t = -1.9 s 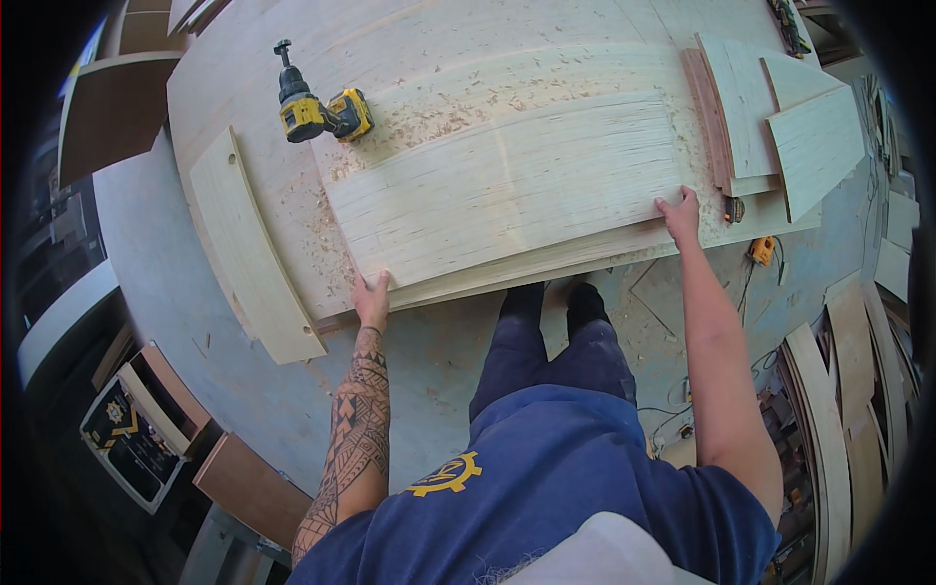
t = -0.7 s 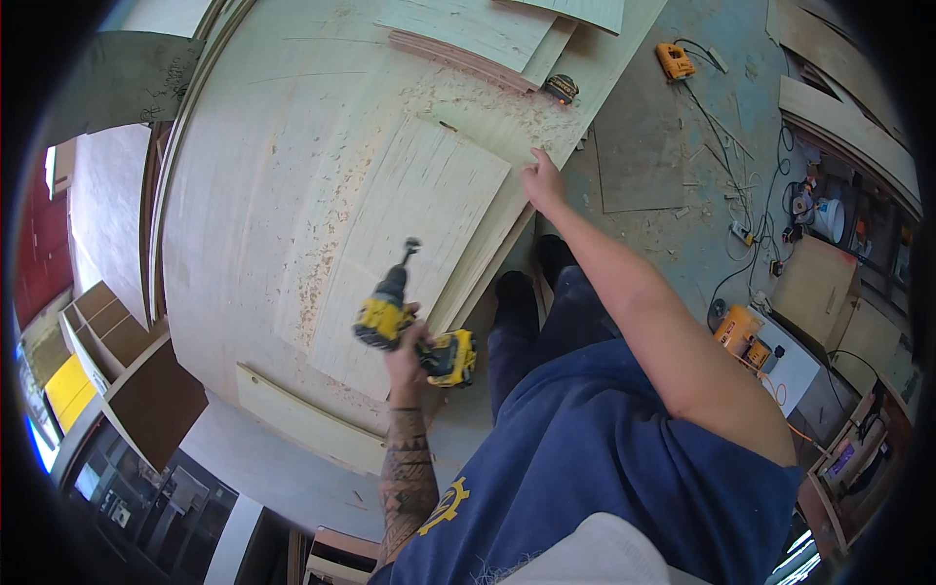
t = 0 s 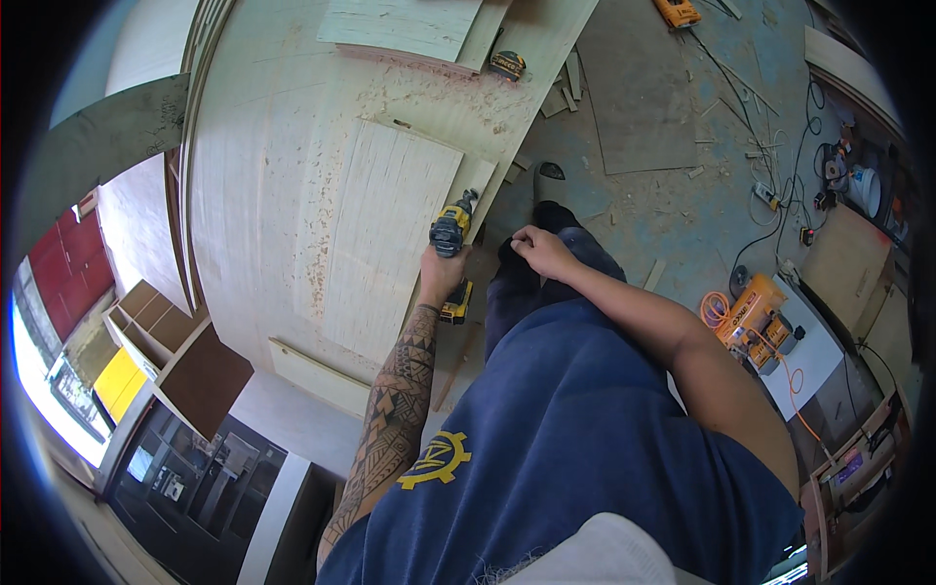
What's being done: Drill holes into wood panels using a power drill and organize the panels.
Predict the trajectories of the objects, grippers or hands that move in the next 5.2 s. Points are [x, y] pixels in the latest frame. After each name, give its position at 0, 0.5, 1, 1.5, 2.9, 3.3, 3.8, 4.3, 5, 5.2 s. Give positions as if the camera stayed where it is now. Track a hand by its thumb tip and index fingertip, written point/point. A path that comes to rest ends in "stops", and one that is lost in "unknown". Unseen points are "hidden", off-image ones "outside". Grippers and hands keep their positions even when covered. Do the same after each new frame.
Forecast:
yellow and black cordless drill: [450, 249] [451, 253] [444, 260] [438, 256] [445, 270] [453, 273] [455, 275] [448, 279] [457, 278] [456, 281]
left hand: [468, 244]/[454, 242] [465, 250]/[453, 246] [462, 251]/[460, 230] [453, 255]/[453, 232] [467, 262]/[467, 242] [472, 264]/[471, 241] [478, 262]/[476, 242] [471, 262]/[461, 240] [478, 270]/[470, 246] [479, 262]/[473, 242]
right hand: [513, 242]/[517, 238] [492, 252]/[496, 247] [419, 232]/[434, 230] [420, 223]/[432, 229] [443, 219]/[452, 227] [434, 232]/[445, 239] [454, 224]/[462, 231] [421, 223]/[426, 226] [428, 241]/[439, 243] [429, 228]/[437, 230]

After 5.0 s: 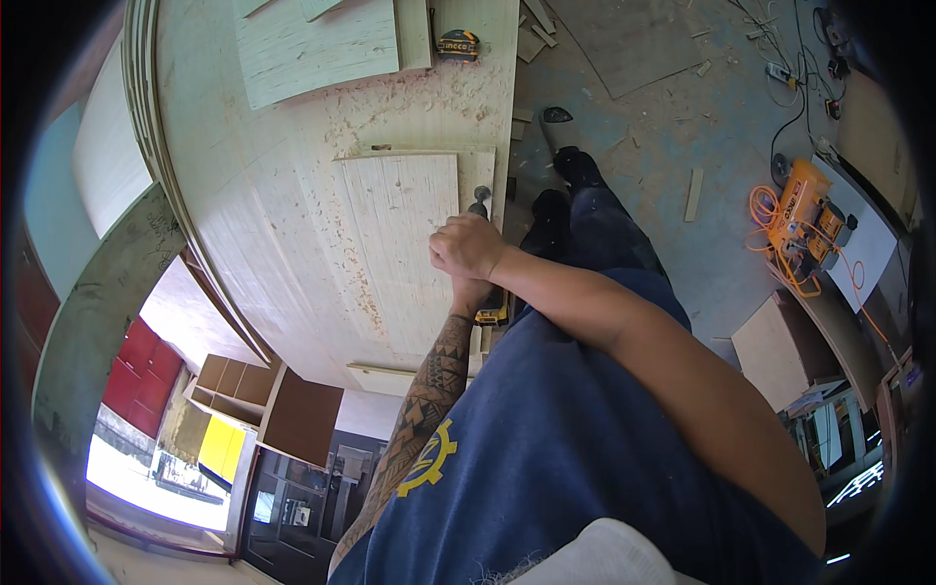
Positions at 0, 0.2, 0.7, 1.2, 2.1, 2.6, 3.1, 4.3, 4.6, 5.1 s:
right hand: [434, 251]/[445, 249] [431, 238]/[441, 236] [434, 230]/[444, 229] [434, 239]/[444, 238] [448, 237]/[459, 237] [438, 232]/[451, 231] [441, 227]/[453, 227] [435, 243]/[445, 243] [442, 236]/[451, 238] [436, 241]/[444, 240]

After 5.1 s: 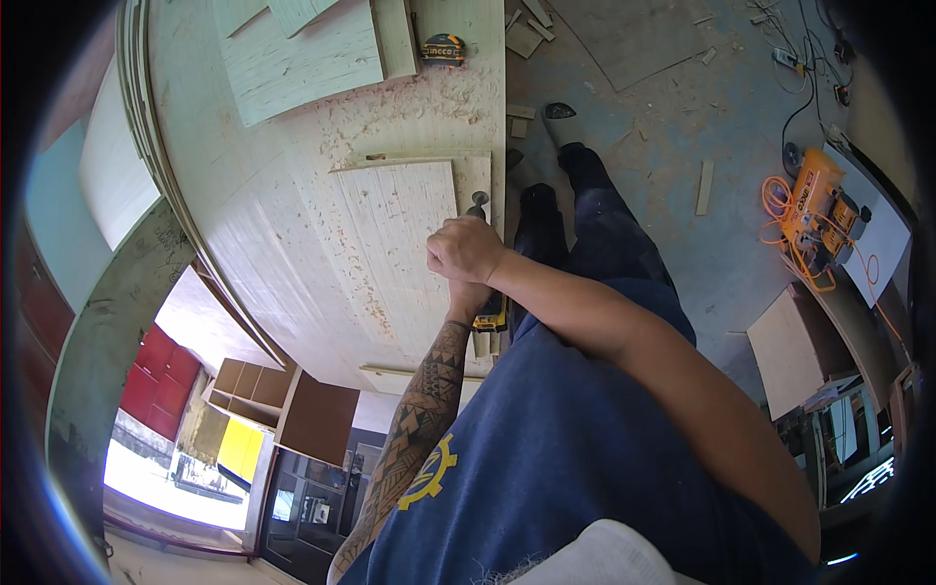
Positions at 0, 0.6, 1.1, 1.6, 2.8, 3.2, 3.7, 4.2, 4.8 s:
yellow and black cordless drill: [483, 272] [468, 277] [460, 280] [467, 276] [464, 272] [465, 276] [469, 275] [464, 274] [436, 295]
left hand: [498, 259]/[482, 239] [480, 256]/[467, 241] [473, 265]/[460, 240] [479, 259]/[467, 235] [479, 254]/[470, 233] [480, 252]/[467, 232] [482, 252]/[470, 232] [477, 250]/[467, 230] [444, 273]/[422, 252]
right hand: [433, 250]/[441, 248] [425, 242]/[437, 239] [413, 272]/[428, 263] [421, 256]/[436, 251] [431, 226]/[439, 228] [422, 233]/[428, 232] [428, 235]/[432, 235] [426, 231]/[432, 229] [383, 288]/[393, 282]

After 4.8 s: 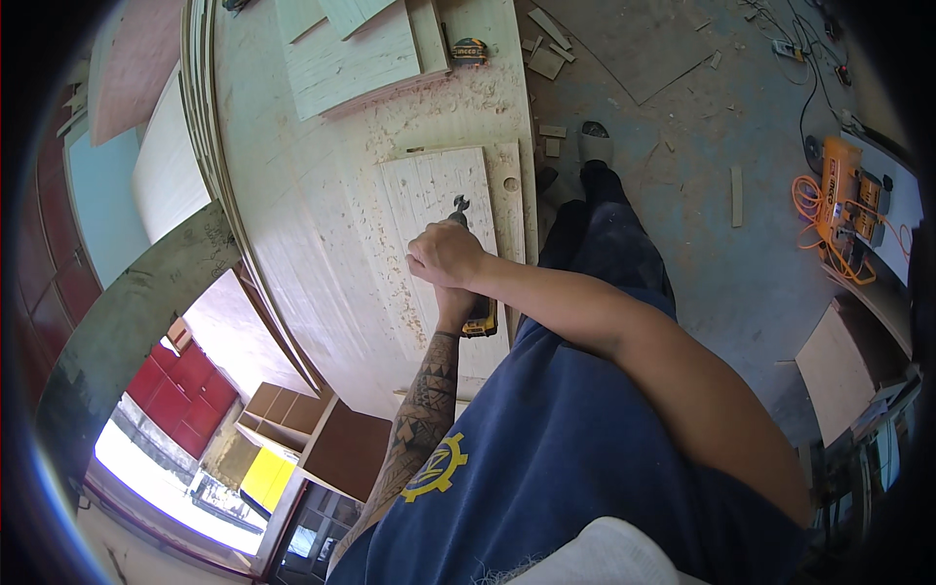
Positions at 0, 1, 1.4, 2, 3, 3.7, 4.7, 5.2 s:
yellow and black cordless drill: [468, 278] [482, 270] [482, 270] [471, 271] [472, 267] [466, 264] [467, 262] [480, 264]
left hand: [477, 260]/[456, 241] [491, 248]/[476, 236] [495, 248]/[474, 228] [489, 250]/[479, 233] [491, 248]/[479, 236] [482, 239]/[476, 233] [483, 236]/[479, 233] [505, 260]/[491, 242]
right hand: [413, 258]/[424, 256] [426, 239]/[434, 239] [427, 237]/[438, 237] [419, 224]/[432, 226] [419, 218]/[430, 221] [414, 209]/[424, 214] [417, 202]/[428, 205] [425, 242]/[438, 242]

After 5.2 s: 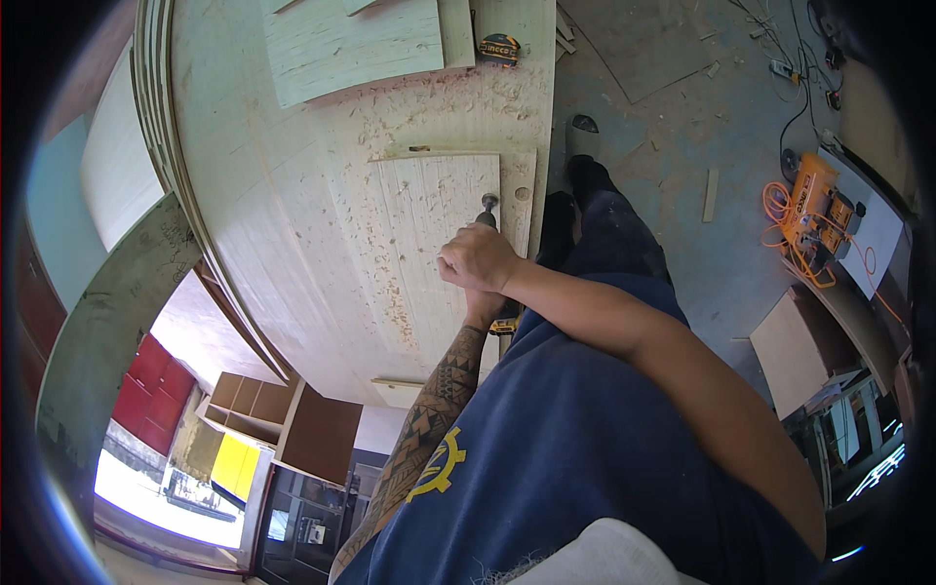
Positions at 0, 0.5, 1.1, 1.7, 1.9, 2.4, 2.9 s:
left hand: [512, 266]/[495, 247] [518, 258]/[510, 250] [515, 255]/[496, 234] stops
right hand: [443, 258]/[456, 258] [447, 235]/[460, 234] [443, 246]/[458, 246] [439, 247]/[454, 246] [439, 234]/[453, 233] [441, 245]/[458, 245] [453, 236]/[468, 240]

